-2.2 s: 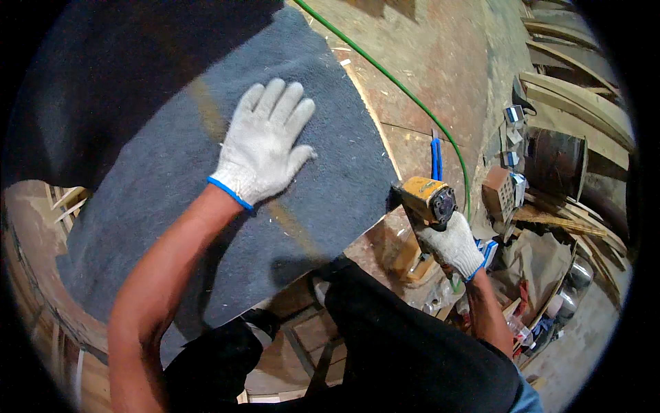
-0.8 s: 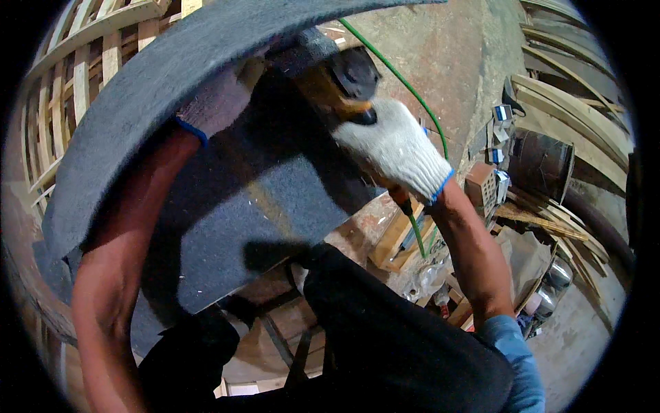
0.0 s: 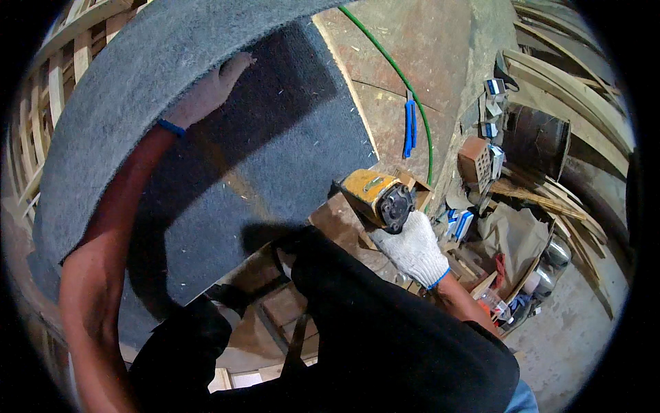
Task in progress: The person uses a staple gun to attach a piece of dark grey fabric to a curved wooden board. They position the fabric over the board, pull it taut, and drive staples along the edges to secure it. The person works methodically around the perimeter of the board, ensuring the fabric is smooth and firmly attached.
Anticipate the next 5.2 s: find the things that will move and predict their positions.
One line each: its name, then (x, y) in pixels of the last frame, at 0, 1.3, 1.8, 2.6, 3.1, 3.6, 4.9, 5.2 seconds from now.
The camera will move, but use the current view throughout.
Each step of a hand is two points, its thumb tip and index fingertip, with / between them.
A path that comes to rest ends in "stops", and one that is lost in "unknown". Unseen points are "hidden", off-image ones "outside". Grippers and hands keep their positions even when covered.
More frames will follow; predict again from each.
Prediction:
yellow pneumatic staple gun: (375, 197) (335, 228) (353, 215) (324, 169) (362, 146) (327, 133) (230, 49) (233, 58)
dark grey fabric sheet: (211, 139) (180, 168) (176, 169) (177, 162) (172, 163) (178, 145) (166, 163) (155, 169)
left hand: (245, 63)/(231, 39) (278, 211)/(296, 175) (250, 167)/(249, 114) (188, 72)/(183, 52) (194, 91)/(189, 59) (253, 166)/(251, 112) (172, 81)/(169, 57) (197, 218)/(201, 184)
right hand: (371, 231)/(376, 222) (341, 253)/(339, 231) (350, 247)/(352, 230) (324, 204)/(332, 192) (347, 186)/(348, 175) (322, 181)/(329, 174) (245, 90)/(263, 82) (244, 103)/(262, 96)

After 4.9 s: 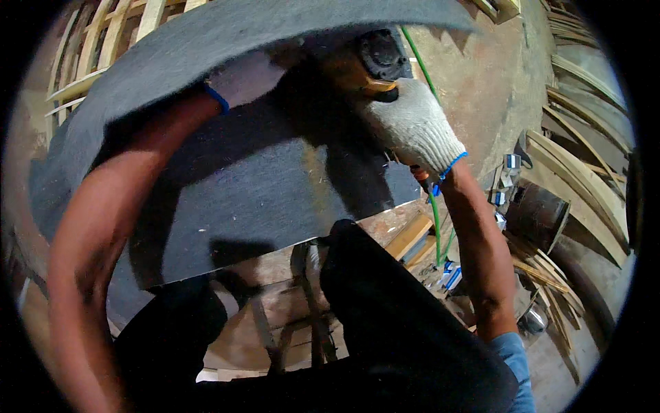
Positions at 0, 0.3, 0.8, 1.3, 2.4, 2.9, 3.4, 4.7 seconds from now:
yellow pneumatic staple gun: (364, 65) (367, 74) (328, 63) (313, 54) (344, 249) (337, 262) (352, 255) (351, 200)
dark grey fabric sheet: (247, 129) (247, 128) (229, 136) (229, 139) (247, 144) (247, 142) (248, 148) (231, 133)
left hand: (292, 62)/(292, 40) (268, 189)/(287, 160) (249, 158)/(265, 133) (226, 123)/(243, 103) (228, 128)/(229, 104) (220, 129)/(234, 98) (226, 127)/(233, 95) (233, 108)/(240, 89)
right hand: (367, 102)/(373, 102) (366, 111)/(371, 111) (327, 111)/(336, 103) (320, 99)/(337, 100) (363, 261)/(359, 242) (359, 268)/(353, 246) (368, 266)/(359, 236) (358, 235)/(368, 225)

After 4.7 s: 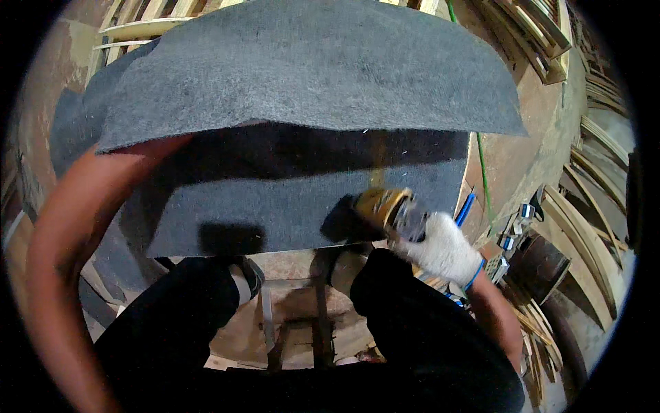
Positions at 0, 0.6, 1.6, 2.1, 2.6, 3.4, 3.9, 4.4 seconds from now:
yellow pneumatic staple gun: (390, 212) (404, 54) (348, 112) (333, 84) (329, 93) (346, 233) (334, 262) (355, 241)
dark grey fabric sheet: (289, 124) (273, 133) (260, 138) (255, 139) (238, 148) (240, 152) (243, 155) (251, 159)
left hand: (299, 99)/(304, 82) (292, 113)/(308, 62) (279, 83)/(293, 54) (267, 70)/(276, 48) (236, 169)/(246, 137) (237, 157)/(241, 140) (239, 155)/(240, 137) (275, 238)/(286, 206)
right hand: (393, 246)/(400, 237) (393, 101)/(395, 101) (347, 167)/(358, 156) (331, 135)/(343, 123) (323, 145)/(338, 145) (354, 262)/(350, 232) (356, 280)/(349, 257) (365, 266)/(361, 243)

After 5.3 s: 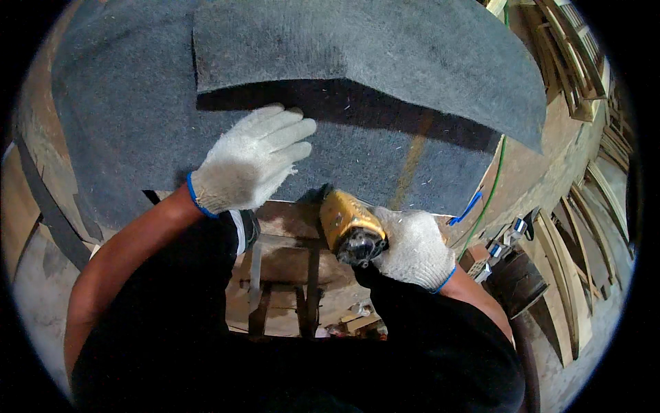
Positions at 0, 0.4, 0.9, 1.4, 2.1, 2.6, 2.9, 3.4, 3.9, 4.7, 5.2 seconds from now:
yellow pneumatic staple gun: (351, 225) (354, 226) (422, 186) (410, 125) (411, 129) (400, 113) (403, 93) (406, 51) (473, 41) outside (367, 31)
dark grey fabric sheet: (294, 93) (304, 96) (303, 85) (293, 77) (295, 83) (292, 84) (291, 83) (297, 79) (295, 74) (276, 74) (285, 76)
left hand: (282, 171)/(303, 150) (294, 167)/(308, 147) outside (338, 67)/(359, 32) (307, 85)/(322, 63) (303, 81)/(319, 62) (315, 33)/(332, 13) outside outside (280, 52)/outside (267, 17)/outside
right hand: (372, 245)/(364, 213) (375, 246)/(375, 224) (407, 216)/(413, 199) (395, 165)/(405, 146) (392, 162)/(401, 147) (389, 151)/(398, 138) (392, 132)/(399, 125) (394, 100)/(406, 96) (452, 70)/(446, 70) (432, 12)/(446, 34) (357, 70)/(370, 80)

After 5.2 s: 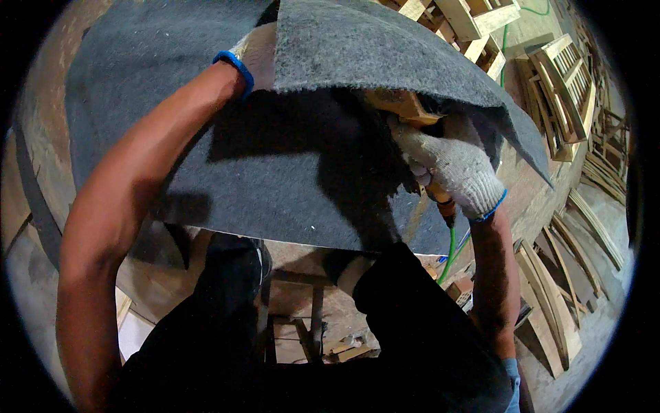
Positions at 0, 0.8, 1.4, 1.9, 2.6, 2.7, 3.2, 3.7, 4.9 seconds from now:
yellow pneumatic staple gun: (404, 109) (344, 214) (328, 261) (335, 276) (337, 262) (395, 230) (491, 217) (450, 231) (469, 214)
dark grey fabric sheet: (294, 119) (284, 129) (286, 133) (286, 137) (277, 137) (305, 132) (428, 141) stops
left hand: (301, 68)/(310, 48) (303, 30)/(318, 30) (315, 56)/(320, 47) (316, 56)/(317, 45) (319, 69)/(325, 46) (322, 138)/(328, 113) (476, 255)/(464, 238) (436, 261)/(427, 256) (518, 315)/(503, 296)
right hand: (396, 144)/(400, 149) (352, 247)/(355, 220) (353, 278)/(348, 255) (354, 290)/(348, 264) (357, 280)/(352, 256) (390, 268)/(387, 240) (470, 228)/(462, 227) (428, 239)/(421, 231) (451, 236)/(448, 232)

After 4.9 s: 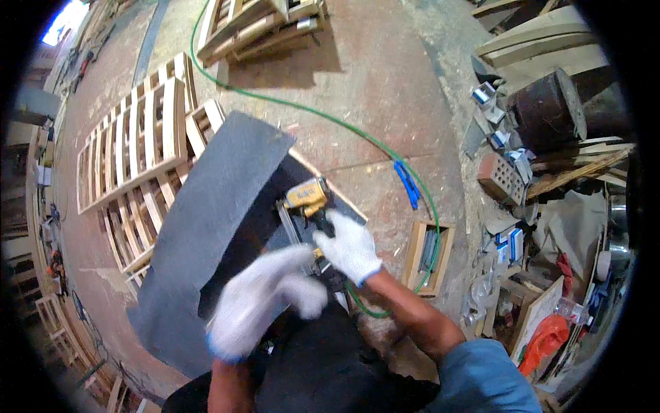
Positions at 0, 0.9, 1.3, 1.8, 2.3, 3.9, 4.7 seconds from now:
cigarette: hidden hidden hidden (481, 388) outside hidden hidden
green lighter: hidden hidden (531, 354) (531, 354) (527, 353) outside outside
left hand: (270, 294)/(294, 271) outside/(493, 371) (444, 349)/(453, 307) outside/(463, 363) outside unknown
right hand: (312, 234)/(325, 224) (441, 320)/(445, 313) (504, 341)/(506, 338) (520, 348)/(524, 343) (517, 346)/(518, 346) outside outside

